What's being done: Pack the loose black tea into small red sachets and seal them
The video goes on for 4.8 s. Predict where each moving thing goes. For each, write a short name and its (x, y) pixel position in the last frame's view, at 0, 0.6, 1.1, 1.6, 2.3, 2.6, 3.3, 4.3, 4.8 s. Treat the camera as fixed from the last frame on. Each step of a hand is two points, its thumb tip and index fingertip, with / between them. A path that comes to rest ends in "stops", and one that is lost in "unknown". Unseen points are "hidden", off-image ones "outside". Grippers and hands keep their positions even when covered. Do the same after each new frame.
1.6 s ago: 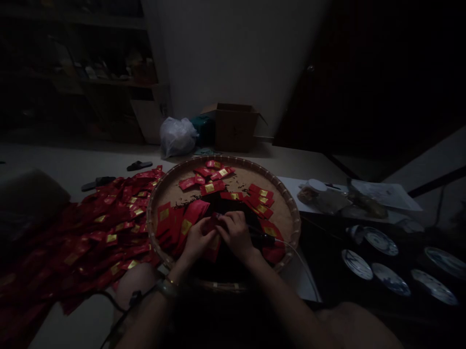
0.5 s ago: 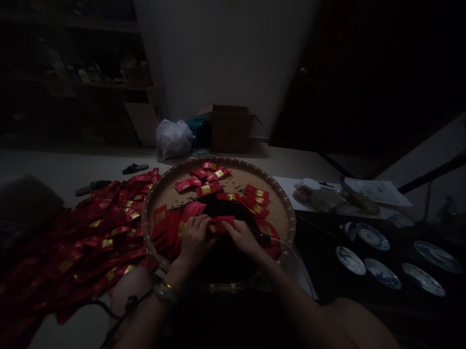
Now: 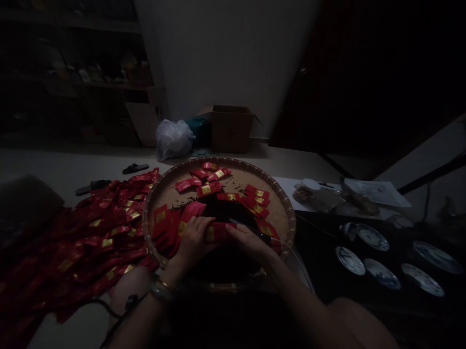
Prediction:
red sachet with gold label: (217, 232) (217, 233) (208, 230) (207, 229) (203, 226) (206, 230) (210, 222) (214, 220) (215, 220)
black corded heat sealer: (256, 235) (256, 235) (250, 230) (255, 217) stops
handful of loose black tea: hidden hidden hidden hidden hidden (238, 219) (239, 215) (223, 206) (222, 206)
left hand: (219, 239)/(214, 220) (216, 238)/(220, 227) (208, 235)/(205, 220) (208, 235)/(211, 220) (208, 228)/(206, 233) (213, 230)/(212, 232) (214, 225)/(220, 223) (219, 221)/(218, 221) (219, 221)/(218, 221)
right hand: (224, 224)/(214, 232) (214, 229)/(204, 234) (233, 224)/(232, 236) (232, 275)/(223, 232) (240, 256)/(230, 244) (239, 222)/(238, 213) (243, 204)/(241, 203) (217, 217)/(218, 203) (221, 215)/(217, 207)

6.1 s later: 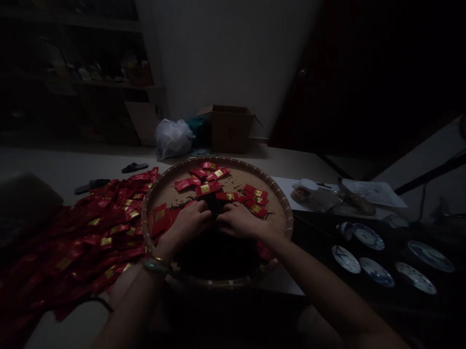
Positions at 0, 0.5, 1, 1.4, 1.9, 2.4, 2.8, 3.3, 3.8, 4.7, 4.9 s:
red sachet with gold label: (209, 220) (209, 220) (209, 220) (209, 221) (211, 220) (212, 219) (210, 218) (211, 218) (210, 222) (211, 240) (211, 236)
right hand: (220, 227)/(219, 225) (235, 221)/(224, 218) (236, 236)/(227, 231) (243, 223)/(235, 214) (225, 216)/(216, 209) (228, 217)/(216, 218) (239, 212)/(228, 212) (220, 220)/(215, 220) (222, 222)/(216, 218) (219, 244)/(220, 239) (218, 241)/(217, 233)

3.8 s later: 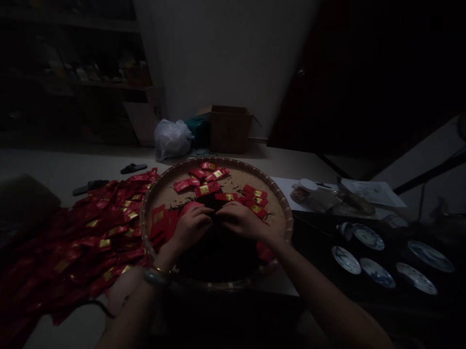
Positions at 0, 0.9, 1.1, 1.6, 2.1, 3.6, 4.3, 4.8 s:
red sachet with gold label: (210, 223) (210, 242) (211, 238) (213, 230) (213, 229) (214, 231) (214, 231) (214, 236)
black corded heat sealer: (253, 217) (253, 217) (253, 217) (253, 217) (253, 217) (255, 221) (241, 220) (233, 225)
left hand: (211, 222)/(212, 224) (208, 239)/(212, 243) (210, 234)/(212, 238) (212, 225)/(213, 228) (214, 225)/(214, 226) (226, 234)/(221, 227) stops
right hand: (222, 224)/(215, 220) (219, 245)/(220, 240) (217, 242)/(217, 235) (219, 234)/(218, 227) (217, 233)/(217, 230) (225, 212)/(225, 210) (233, 224)/(230, 215) (225, 230)/(221, 224)

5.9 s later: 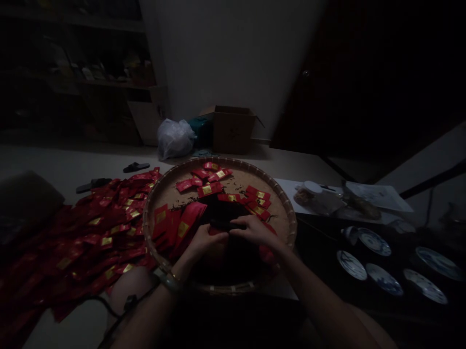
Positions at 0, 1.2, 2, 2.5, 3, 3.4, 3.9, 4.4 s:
red sachet with gold label: (217, 238) (217, 243) (230, 234) (208, 215) (188, 198) stops
red sachet with gold label: (229, 197) (229, 197) (229, 197) (229, 197) (224, 208) (218, 221) (225, 226) (221, 225)
black corded heat sealer: (234, 227) (252, 231) (265, 246) stops
left hand: (229, 234)/(225, 228) (224, 229)/(223, 231) (204, 213)/(213, 219) (199, 218)/(200, 211) (203, 221)/(206, 215) (214, 220)/(217, 217) (219, 228)/(217, 221) (217, 225)/(218, 223)
right hand: (230, 232)/(225, 227) (246, 234)/(247, 225) (233, 212)/(234, 217) (231, 196)/(227, 195) unknown

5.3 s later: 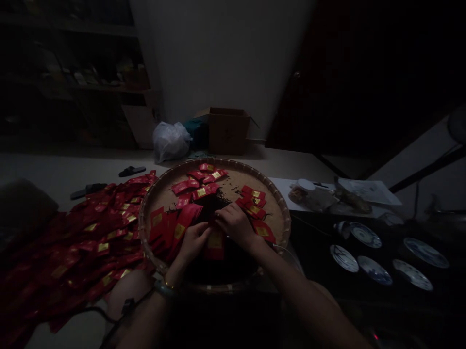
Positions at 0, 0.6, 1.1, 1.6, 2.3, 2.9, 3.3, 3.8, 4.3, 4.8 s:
red sachet with gold label: (216, 240) (213, 239) (215, 219) (217, 222) (218, 223) (215, 232) (215, 232) (214, 233) (210, 232) (213, 228)
left hand: (214, 228)/(216, 226) (213, 226)/(216, 224) (213, 227)/(211, 215) (211, 234)/(212, 216) (212, 237)/(216, 219) (211, 244)/(216, 227) (207, 247)/(215, 224) (203, 243)/(211, 225) (205, 236)/(206, 221) (203, 239)/(205, 222)
right hand: (216, 219)/(214, 216) (218, 219)/(215, 213) (219, 221)/(218, 222) (213, 230)/(213, 229) (211, 224)/(217, 237) (212, 220)/(205, 239) (213, 217)/(203, 242) (220, 221)/(221, 228) (213, 231)/(211, 229) (219, 227)/(216, 225)

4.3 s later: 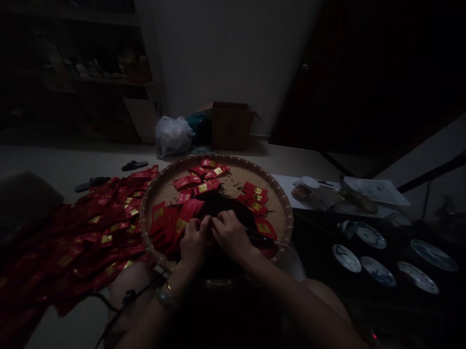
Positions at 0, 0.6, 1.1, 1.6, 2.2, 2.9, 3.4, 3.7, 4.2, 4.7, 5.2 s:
black corded heat sealer: (259, 238) (259, 238) (259, 238) (259, 238) (259, 238) (256, 227) stops
handful of loose black tea: hidden hidden hidden hidden hidden hidden hidden (225, 242) (237, 205) (222, 219) (221, 222)
left hand: (206, 232)/(208, 217) (204, 235)/(206, 218) (208, 234)/(209, 219) (209, 244)/(213, 223) (207, 243)/(216, 224) (208, 237)/(208, 223) (208, 235)/(204, 222) (210, 235)/(204, 221) (213, 233)/(208, 219) stops
right hand: (214, 227)/(212, 225) (220, 223)/(217, 221) (209, 220)/(209, 230) (209, 217)/(203, 240) (216, 211)/(206, 237) (232, 247)/(229, 236) (228, 264)/(213, 238) (226, 251)/(215, 232) (231, 213)/(226, 201) (219, 224)/(213, 214) (223, 227)/(216, 220)

